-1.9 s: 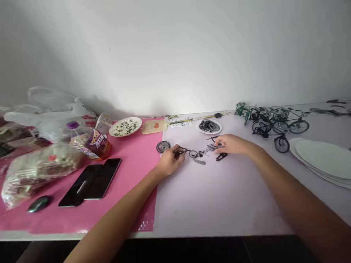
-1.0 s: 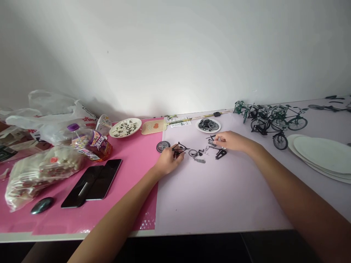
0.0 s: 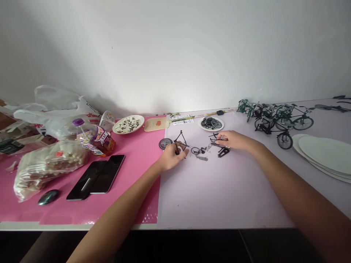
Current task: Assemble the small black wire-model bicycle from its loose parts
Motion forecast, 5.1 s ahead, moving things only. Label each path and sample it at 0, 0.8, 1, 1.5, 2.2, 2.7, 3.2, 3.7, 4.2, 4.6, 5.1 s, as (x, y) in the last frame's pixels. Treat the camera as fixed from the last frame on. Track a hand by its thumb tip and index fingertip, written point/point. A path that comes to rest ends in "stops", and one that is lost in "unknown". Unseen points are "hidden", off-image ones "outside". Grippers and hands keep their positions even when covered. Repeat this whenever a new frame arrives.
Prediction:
tiny metal crank piece: hidden hidden hidden hidden (201, 149) (195, 148) (192, 150) stops
right hand: (215, 142)/(219, 143) (207, 148)/(204, 147) (207, 148)/(206, 151) (206, 146)/(205, 147) (204, 149)/(202, 152) (198, 148)/(196, 148) (195, 151)/(192, 153) (192, 154)/(190, 154) stops

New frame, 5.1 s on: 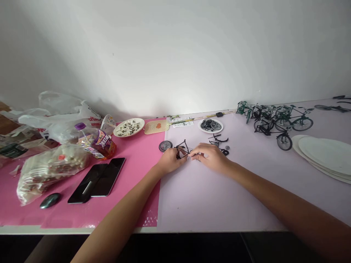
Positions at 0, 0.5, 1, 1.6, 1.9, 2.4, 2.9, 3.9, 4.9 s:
right hand: (193, 156)/(190, 158) (190, 157)/(191, 154) (191, 155)/(190, 156) (191, 155)/(190, 155) (191, 156)/(190, 156) (190, 157)/(191, 156) (194, 154)/(191, 158) (198, 154)/(196, 146) (197, 156)/(192, 158)

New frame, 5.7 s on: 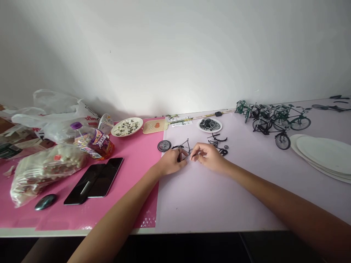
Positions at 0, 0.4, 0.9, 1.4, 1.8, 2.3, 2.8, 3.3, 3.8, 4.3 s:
right hand: (198, 158)/(193, 158) (194, 159)/(193, 158) (190, 159)/(192, 149) (189, 160)/(184, 151) (188, 160)/(185, 154) (189, 162)/(188, 159) (187, 165)/(186, 160) (188, 161)/(188, 159) stops

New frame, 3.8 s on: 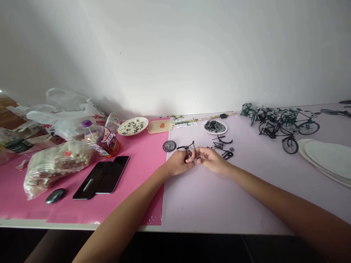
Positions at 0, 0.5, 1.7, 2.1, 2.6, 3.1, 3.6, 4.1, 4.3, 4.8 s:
black miniature bicycle frame: (190, 150) (190, 150) (180, 139) (181, 139) (182, 139) (183, 140) stops
tiny metal crank piece: (196, 159) (196, 158) (187, 149) (188, 149) (188, 149) (188, 150) stops
left hand: (192, 164)/(185, 162) (195, 163)/(187, 163) (186, 140)/(187, 151) (187, 141)/(187, 153) (187, 142)/(186, 154) (188, 142)/(187, 153) stops
right hand: (193, 162)/(194, 160) (193, 162)/(192, 159) (198, 156)/(198, 156) (198, 153)/(198, 155) (209, 141)/(208, 141) (206, 149)/(205, 151) stops

